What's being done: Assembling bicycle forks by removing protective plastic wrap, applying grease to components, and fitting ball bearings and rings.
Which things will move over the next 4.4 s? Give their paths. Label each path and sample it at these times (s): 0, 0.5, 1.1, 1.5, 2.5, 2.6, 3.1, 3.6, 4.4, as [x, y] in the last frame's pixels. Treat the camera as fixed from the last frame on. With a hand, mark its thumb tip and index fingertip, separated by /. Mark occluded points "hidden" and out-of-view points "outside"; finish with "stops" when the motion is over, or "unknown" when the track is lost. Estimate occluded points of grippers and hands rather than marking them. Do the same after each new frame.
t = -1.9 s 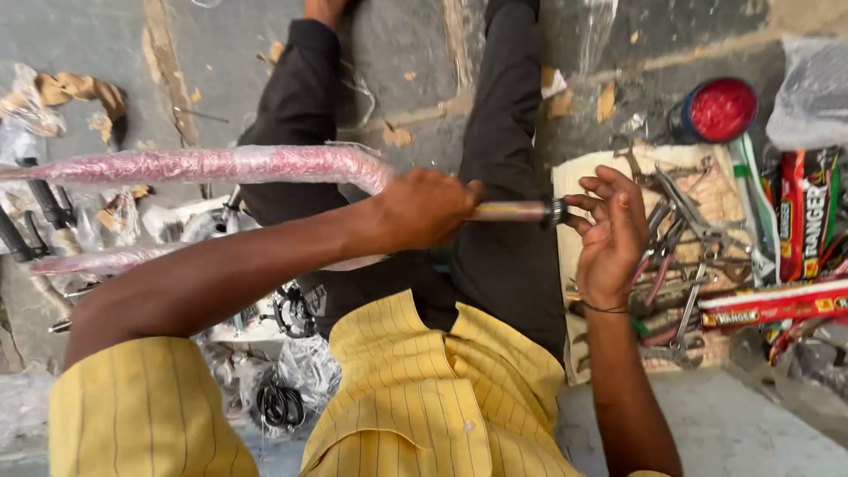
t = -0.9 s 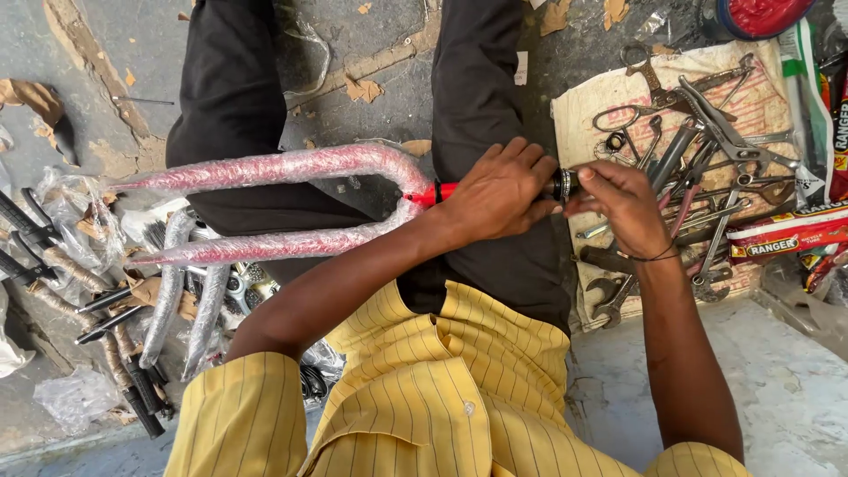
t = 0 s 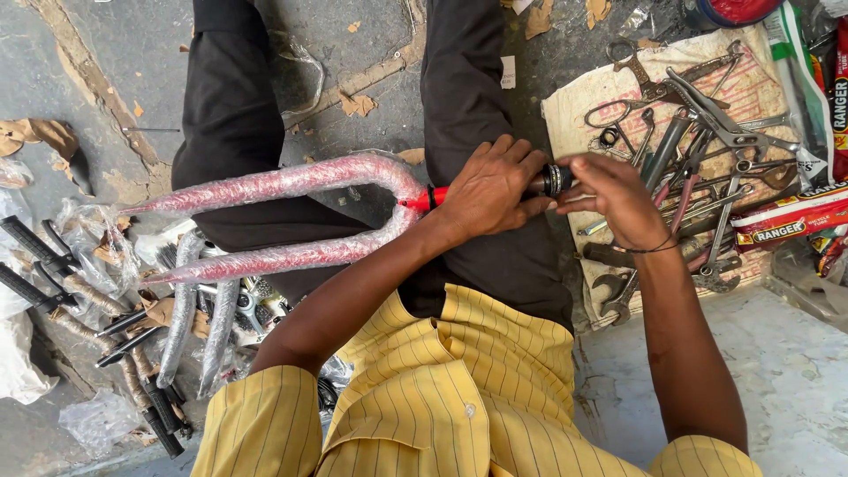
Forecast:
silver ball bearing ring: [556, 180] [556, 182] [559, 187] [554, 183] [553, 188] [561, 183] [593, 152] stops
left hand: [546, 208]/[539, 168] [543, 212]/[541, 166] [567, 216]/[564, 162] [563, 200]/[551, 159] [537, 213]/[540, 165] [537, 212]/[539, 167] [548, 209]/[534, 170] [523, 203]/[522, 181] [524, 206]/[523, 180]
right hand: [575, 175]/[564, 163] [564, 161]/[544, 172] [604, 166]/[609, 166] [555, 255]/[557, 232] [556, 185]/[542, 176] [557, 188]/[547, 173] [579, 158]/[605, 141] [555, 176]/[547, 161] [544, 190]/[540, 167]

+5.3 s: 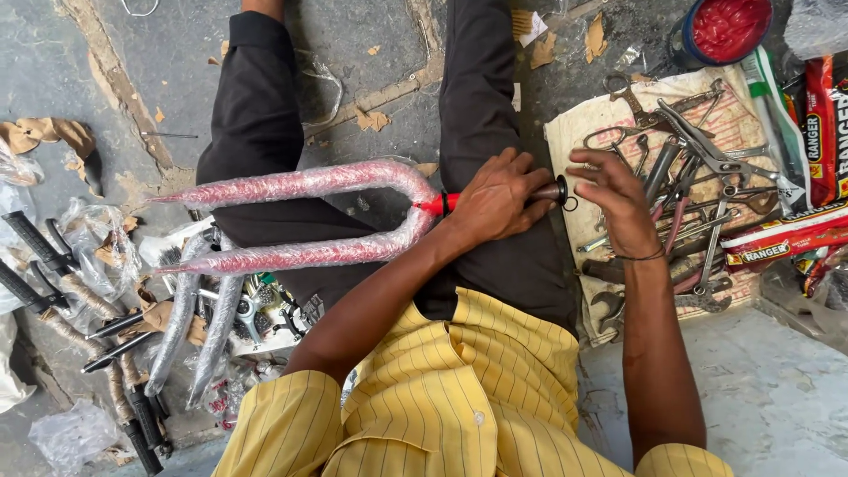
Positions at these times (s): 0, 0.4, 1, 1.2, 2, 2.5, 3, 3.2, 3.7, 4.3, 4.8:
black threaded headset cup: [562, 189] [563, 192] [564, 192] [563, 192] [565, 191] [571, 196] hidden hidden hidden hidden [610, 209]
silver ball bearing ring: [601, 164] [601, 164] [601, 164] [601, 164] [601, 164] [601, 164] [601, 164] [601, 164] [601, 167] [569, 191] hidden
left hand: [545, 207]/[545, 185] [546, 206]/[544, 186] [544, 208]/[547, 183] [544, 207]/[545, 183] [544, 208]/[550, 178] [544, 208]/[548, 180] [549, 206]/[553, 180] [551, 204]/[555, 180] [555, 207]/[558, 180] [556, 198]/[553, 167] [559, 212]/[556, 198]
right hand: [570, 194]/[566, 168] [578, 192]/[572, 168] [578, 184]/[565, 165] [582, 190]/[568, 168] [584, 179]/[566, 162] [582, 177]/[562, 166] [628, 158]/[634, 164] [612, 169]/[618, 165] [610, 168]/[613, 173] [582, 196]/[590, 197] [628, 179]/[609, 194]

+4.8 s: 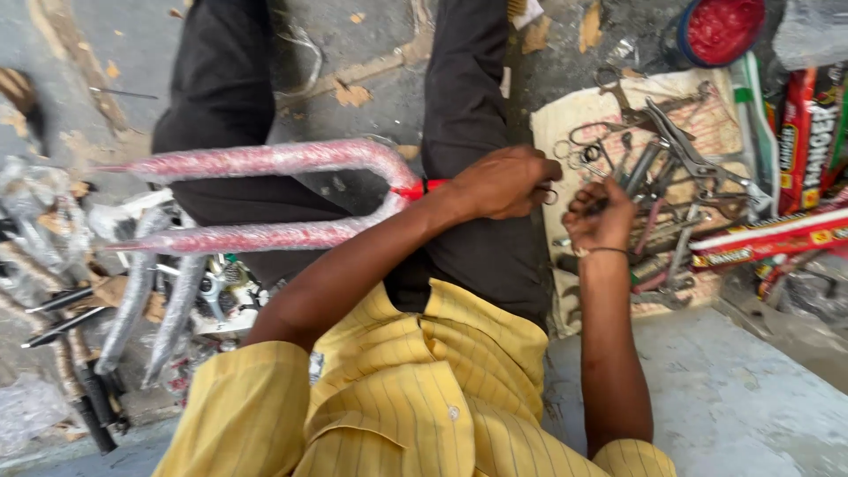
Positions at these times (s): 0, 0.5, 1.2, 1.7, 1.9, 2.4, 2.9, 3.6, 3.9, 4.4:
black threaded headset cup: [594, 205] [554, 180] [560, 176] [556, 178] [554, 177] stops
left hand: [546, 206]/[543, 192] [520, 200]/[530, 171] [515, 198]/[523, 170] [517, 196]/[524, 171] [515, 198]/[522, 173] [514, 198]/[523, 172] [514, 199]/[523, 172] [523, 201]/[528, 171] stops
right hand: [614, 176]/[593, 190] [576, 181]/[565, 176] [553, 197]/[553, 157] [559, 190]/[554, 163] [555, 195]/[551, 164] [560, 169]/[554, 148] [591, 168]/[595, 165] [571, 173]/[576, 175] [573, 167]/[578, 167] [571, 173]/[576, 176]

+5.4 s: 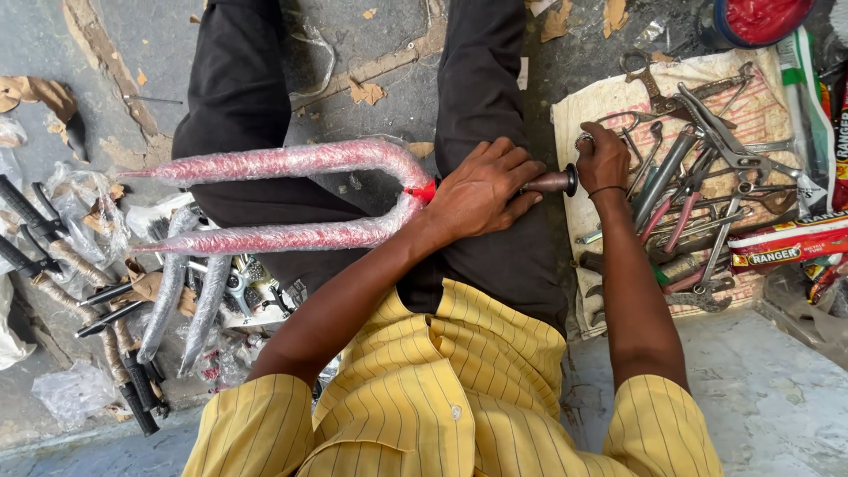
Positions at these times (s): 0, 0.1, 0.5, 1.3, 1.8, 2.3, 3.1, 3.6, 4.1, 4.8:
red bicycle fork in bubble wrap: [411, 191] [412, 191] [411, 186] [419, 165] [419, 165] [419, 165] [419, 165] [419, 165] [419, 165] [431, 171]
black threaded headset cup: [571, 179] [573, 180] [571, 176] [581, 153] [581, 153] [581, 153] [581, 153] [581, 153] [581, 153] [591, 157]
silver ball bearing ring: [584, 142] [586, 140] [590, 146] [556, 202] [434, 194] [436, 188] [514, 192] [524, 205] [603, 193] hidden
left hand: [535, 198]/[541, 170] [532, 198]/[539, 168] [534, 198]/[540, 169] [562, 167]/[582, 191] [449, 199]/[460, 191] [448, 189]/[456, 194] [500, 184]/[530, 199] [512, 192]/[524, 213] [420, 140]/[431, 142] [391, 148]/[381, 127]
right hand: [584, 142]/[589, 129] [584, 138]/[585, 123] [590, 148]/[595, 139] [619, 179]/[632, 155] [621, 161]/[629, 156] [631, 147]/[634, 149] [526, 208]/[541, 175] [513, 226]/[521, 174] [594, 194]/[610, 177] [580, 112]/[597, 97]

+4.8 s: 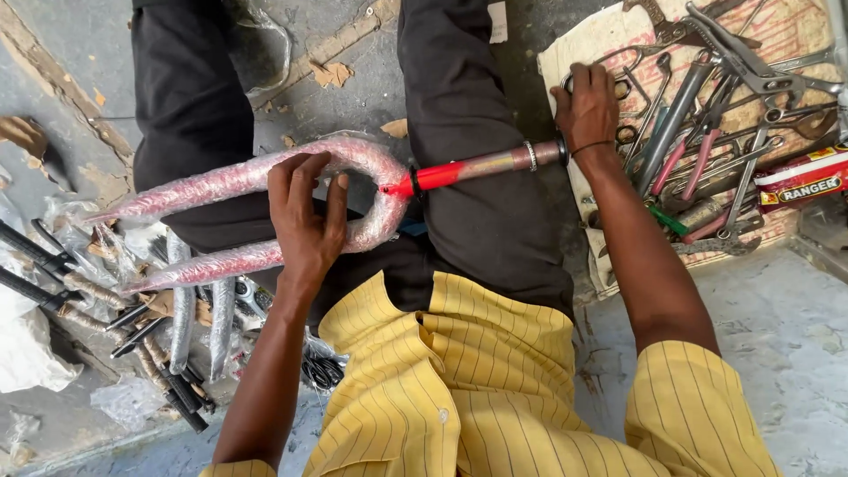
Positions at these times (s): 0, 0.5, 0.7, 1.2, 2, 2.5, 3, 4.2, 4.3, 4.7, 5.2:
red bicycle fork in bubble wrap: [390, 189] [397, 190] [396, 189] [397, 187] [412, 169] [420, 152] [426, 181] [538, 161] [519, 173] [455, 146] [455, 158]
black threaded headset cup: [560, 150] [571, 152] [569, 154] [567, 146] [592, 124] [544, 128] [594, 165] hidden hidden [596, 116] [619, 120]
silver ball bearing ring: [531, 156] [543, 158] [539, 158] [539, 153] [552, 137] hidden hidden hidden hidden hidden [597, 123]
thin black washer ring: hidden hidden [584, 103] [571, 54] stops
dark knurled ring: [574, 85] [569, 37] stops
left hand: [340, 174]/[326, 155] [348, 177]/[336, 157] [346, 176]/[335, 156] [347, 177]/[339, 159] [401, 229]/[368, 193] [397, 206]/[376, 201] [297, 215]/[244, 170] [170, 307]/[170, 301] [225, 274]/[218, 267] [420, 226]/[408, 188] [452, 216]/[439, 175]
right hand: [557, 90]/[574, 72] [615, 105]/[624, 100] [580, 102]/[589, 101] [619, 144]/[631, 133] [572, 136]/[562, 115] [469, 165]/[479, 113] [451, 211]/[463, 187] [518, 207]/[512, 178] [495, 208]/[491, 178] [471, 170]/[466, 138] [509, 163]/[503, 138]

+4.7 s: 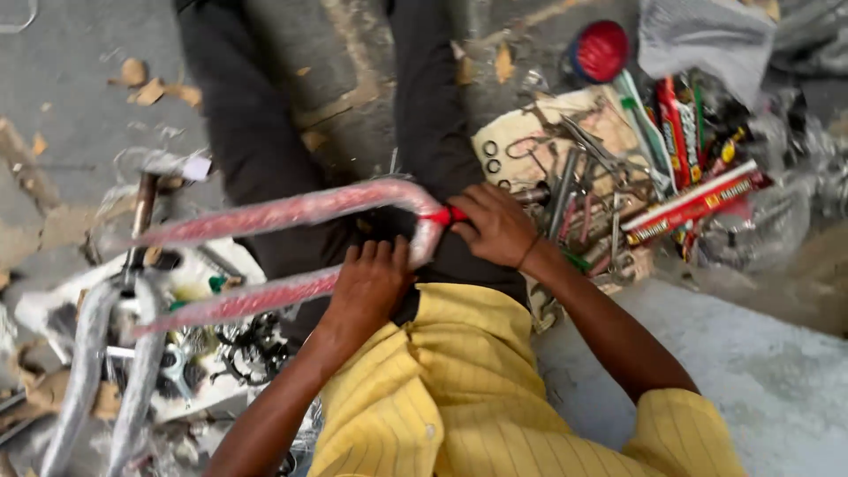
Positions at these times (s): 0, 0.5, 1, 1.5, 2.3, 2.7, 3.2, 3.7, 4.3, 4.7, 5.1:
red bicycle fork in bubble wrap: [429, 216] [417, 229] [433, 222] [496, 214] stops
silver ball bearing ring: hidden [540, 200] [537, 196] [562, 173] [562, 173] [562, 173] hidden hidden hidden hidden hidden
bubble wrap sheet: [705, 42] [705, 42] [705, 42] [705, 42] [707, 27] outside outside outside outside outside [749, 75]
long black part in clear plastic: hidden hidden [823, 57] [823, 57] [823, 57] [823, 57] [823, 57] [823, 57] [810, 64] outside outside
left hand: [415, 279]/[404, 243] [444, 268]/[429, 234] [553, 60]/[549, 19] [553, 70]/outside [545, 73]/outside [542, 83]/[558, 2] [543, 74]/outside [546, 73]/outside [546, 79]/[564, 5] [540, 85]/[561, 11] [511, 72]/[507, 38]
right hand: [458, 229]/[455, 202] [490, 222]/[485, 203] [504, 227]/[499, 196] [630, 111]/[667, 88] [772, 68]/[774, 74] [733, 48]/[756, 46] [772, 36]/[789, 41] outside [708, 55]/[712, 67] outside outside

